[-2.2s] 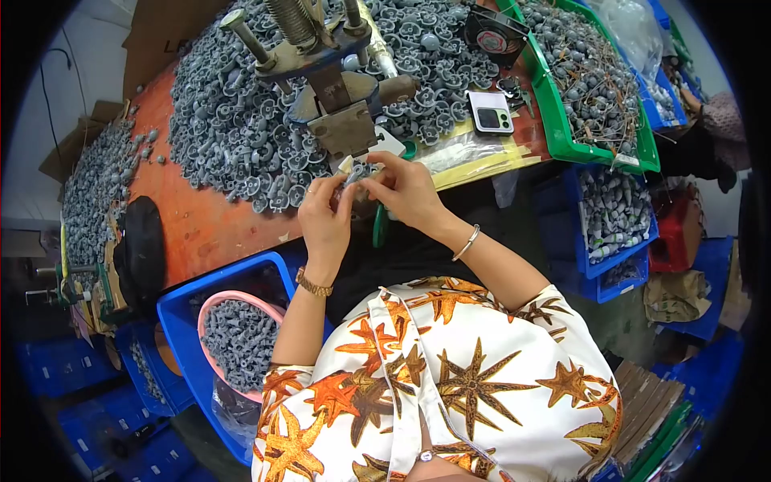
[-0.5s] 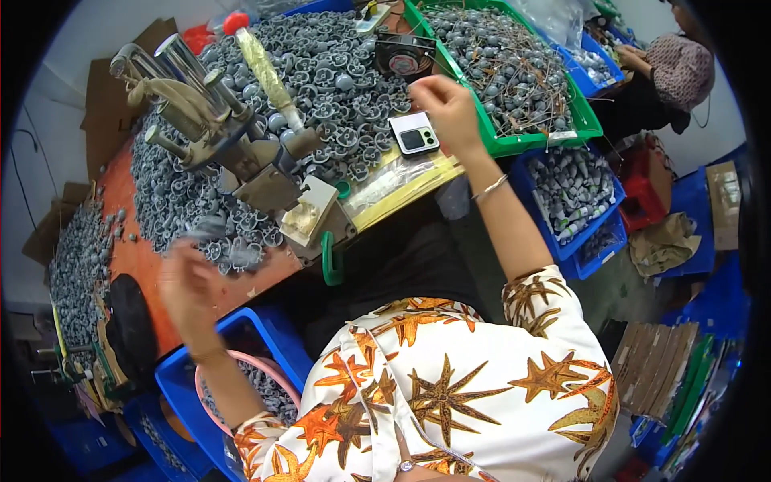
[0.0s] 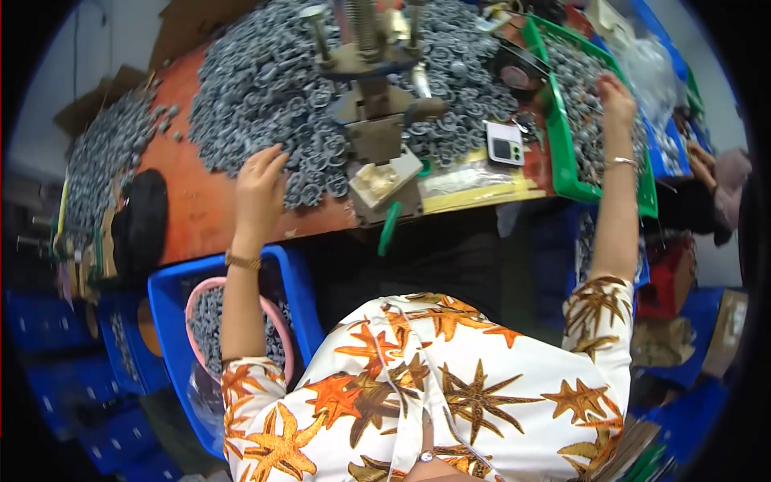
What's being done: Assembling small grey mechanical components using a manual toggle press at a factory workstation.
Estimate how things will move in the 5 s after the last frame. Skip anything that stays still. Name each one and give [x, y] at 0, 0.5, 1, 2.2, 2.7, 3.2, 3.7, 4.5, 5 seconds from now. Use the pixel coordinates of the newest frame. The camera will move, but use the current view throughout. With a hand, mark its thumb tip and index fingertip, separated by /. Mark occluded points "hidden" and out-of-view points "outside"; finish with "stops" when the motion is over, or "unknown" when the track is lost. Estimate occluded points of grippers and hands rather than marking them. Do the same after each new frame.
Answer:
wire stem with grey ball: hidden [649, 73] [692, 125] [408, 193] [393, 204] [384, 224] [369, 210] [376, 189] [379, 190]
grey plastic half shell: hidden hidden [328, 159] [377, 179] [377, 179] [377, 179] [377, 179] hidden hidden
grey plastic half shell: hidden hidden hidden hidden [287, 150] [351, 185] [367, 208] [369, 187] [371, 184]
left hand: [285, 172]/[286, 153] [300, 114]/[300, 99] [338, 161]/[335, 148] [269, 146]/[263, 138] [284, 157]/[281, 146] [354, 198]/[342, 183] [355, 203]/[359, 191] [369, 195]/[362, 187] [371, 194]/[369, 179]
right hand: [605, 81]/[604, 71] [650, 61]/[651, 55] unknown

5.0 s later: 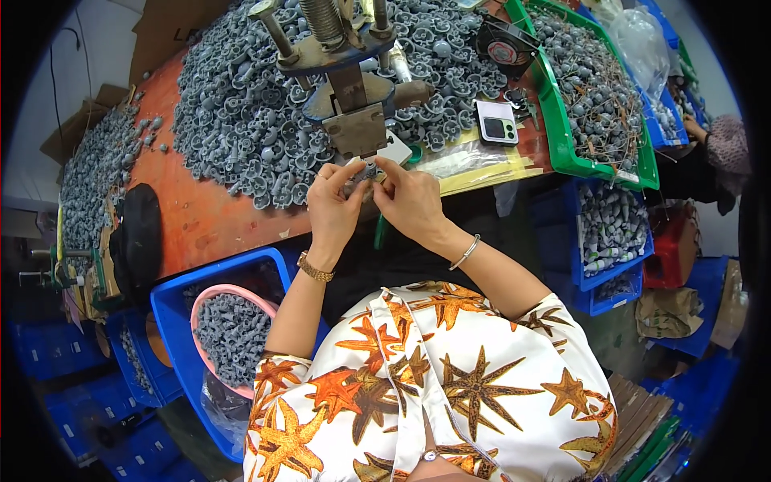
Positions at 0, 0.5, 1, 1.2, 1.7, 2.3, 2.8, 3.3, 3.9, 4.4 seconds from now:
press lever with red knob: [395, 52] [395, 52] [485, 83] [464, 201] [398, 58] stops
wire stem with grey ball: [373, 177] [390, 195] [386, 197] [391, 195] [334, 201] hidden hidden hidden hidden hidden
wire stem with grey ball: hidden hidden hidden hidden hidden hidden [656, 54] [474, 216] [428, 227] [417, 241]
grey plastic half shell: hidden hidden hidden hidden hidden hidden hidden [283, 215] [370, 165] [370, 167]
left hand: [365, 183]/[362, 167] [365, 185]/[363, 168] [361, 178]/[358, 168] [366, 179]/[362, 169] [259, 172]/[276, 169] [289, 209]/[269, 192] [288, 202]/[272, 191] [294, 206]/[289, 206] [366, 184]/[372, 168] [345, 186]/[345, 171]
right hand: [381, 185]/[379, 158] [427, 68]/[416, 63] [459, 92]/[438, 69] [426, 236]/[451, 220] [486, 99]/[484, 95] [555, 66]/[555, 66] [671, 37]/[661, 24] [490, 195]/[479, 208] [434, 263]/[435, 261] [427, 243]/[417, 246]

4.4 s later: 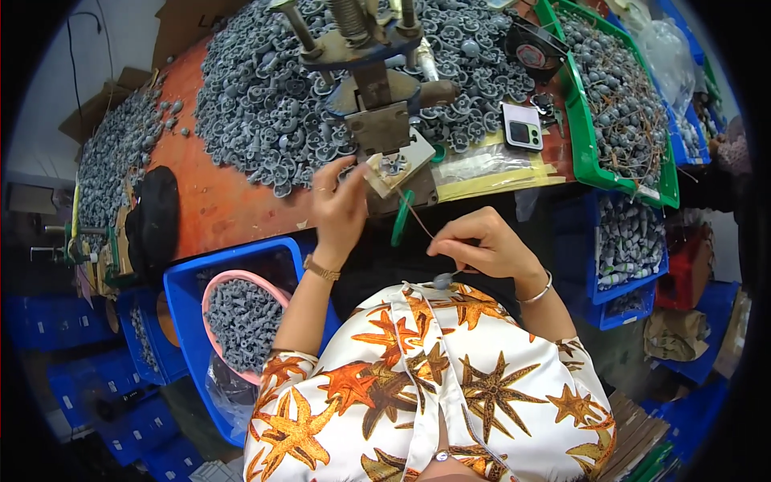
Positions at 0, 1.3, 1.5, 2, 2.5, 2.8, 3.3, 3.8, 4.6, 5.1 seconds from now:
wire stem with grey ball: [434, 243] [408, 206] [411, 210] [411, 218] hidden hidden hidden hidden hidden [404, 177]
grey plastic half shell: hidden [380, 189] [403, 208] [400, 208] hidden hidden hidden hidden hidden hidden
left hand: [365, 181]/[366, 166] [367, 192]/[370, 175] [409, 216]/[409, 203] [390, 211]/[397, 205] [343, 227]/[365, 224] [359, 228]/[375, 223] [363, 236]/[382, 227] [374, 228]/[388, 220] [367, 228]/[389, 218] [316, 198]/[296, 183]
right hand: [444, 246]/[434, 248] [417, 209]/[427, 215] [416, 217]/[422, 223] [410, 189]/[406, 206] [359, 219]/[362, 207] [357, 217]/[365, 203] [359, 220]/[369, 204] [360, 214]/[368, 203] [363, 207]/[368, 191] [407, 182]/[414, 182]

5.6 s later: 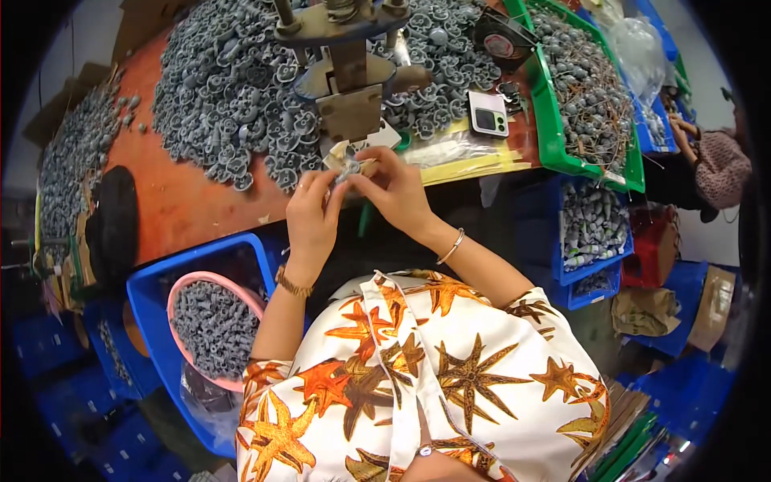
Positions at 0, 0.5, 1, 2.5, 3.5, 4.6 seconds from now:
press lever with red knob: [400, 46] [400, 46] [388, 12] [400, 45] stops
wire stem with grey ball: [353, 169] [357, 163] [378, 182] hidden hidden hidden
grey plastic half shell: [349, 166] [355, 157] [357, 149] hidden hidden hidden
left hand: [344, 186]/[339, 176] [351, 167]/[347, 154] [350, 164]/[348, 154] [254, 164]/[239, 154] [263, 177]/[261, 162] [257, 178]/[250, 168]
right hand: [358, 178]/[362, 161] [366, 175]/[366, 147] [408, 13]/[392, 11] [635, 105]/[633, 110] [588, 72]/[584, 78] [679, 90]/[681, 85]

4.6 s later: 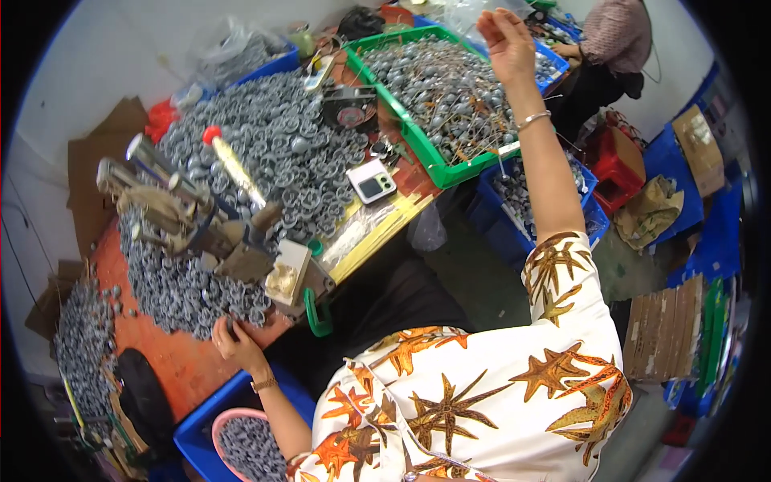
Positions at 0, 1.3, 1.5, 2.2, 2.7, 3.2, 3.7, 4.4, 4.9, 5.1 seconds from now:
press lever with red knob: [236, 169] [236, 169] [236, 169] [236, 169] [236, 169] [236, 169] [236, 169] [236, 169] [219, 127] [345, 281]
wire stem with grey ball: [488, 30] [352, 299] [353, 296] [306, 301] [295, 298] [340, 303] [293, 291] [293, 277] [295, 277] [294, 283]
grey plastic half shell: [231, 328] [285, 273] [285, 273] [285, 273] [285, 273] [285, 273] hidden hidden hidden hidden
grey plastic half shell: hidden hidden hidden [257, 315] [279, 296] hidden hidden [291, 274] [281, 273] hidden
left hand: [235, 320]/[226, 315] [284, 288]/[272, 276] [232, 320]/[222, 313] [255, 323]/[245, 313] [284, 301]/[259, 283] [269, 318]/[268, 307] [305, 305]/[294, 296] [292, 285]/[285, 275] stops
right hand: [509, 19]/[507, 13] [354, 287]/[354, 288] [355, 282]/[361, 288] [318, 298]/[324, 301] [305, 299]/[316, 297] [310, 282]/[313, 285] [298, 294]/[298, 284] [304, 278]/[294, 260] [224, 157]/[214, 127] [306, 306]/[314, 289]

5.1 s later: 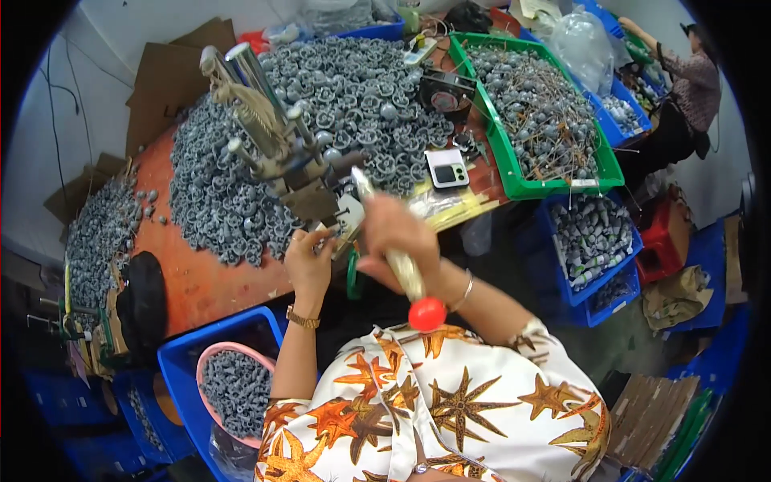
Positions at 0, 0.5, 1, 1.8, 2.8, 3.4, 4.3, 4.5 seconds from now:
press lever with red knob: [395, 251] [321, 110] stops
wire stem with grey ball: [337, 241] [381, 295] hidden hidden hidden hidden hidden hidden
left hand: [333, 241]/[329, 232] [376, 293]/[389, 299] [123, 248]/[124, 253] [170, 187]/[170, 183] [202, 139]/[203, 133] [246, 158]/[240, 144] [270, 262]/[260, 253] [310, 270]/[299, 258]
right hand: [358, 259]/[371, 245] [395, 179]/[395, 178] [401, 192]/[403, 192] [428, 211]/[425, 200] [408, 196]/[410, 193] [398, 195]/[399, 194] [396, 191]/[398, 189] [396, 188]/[398, 188]

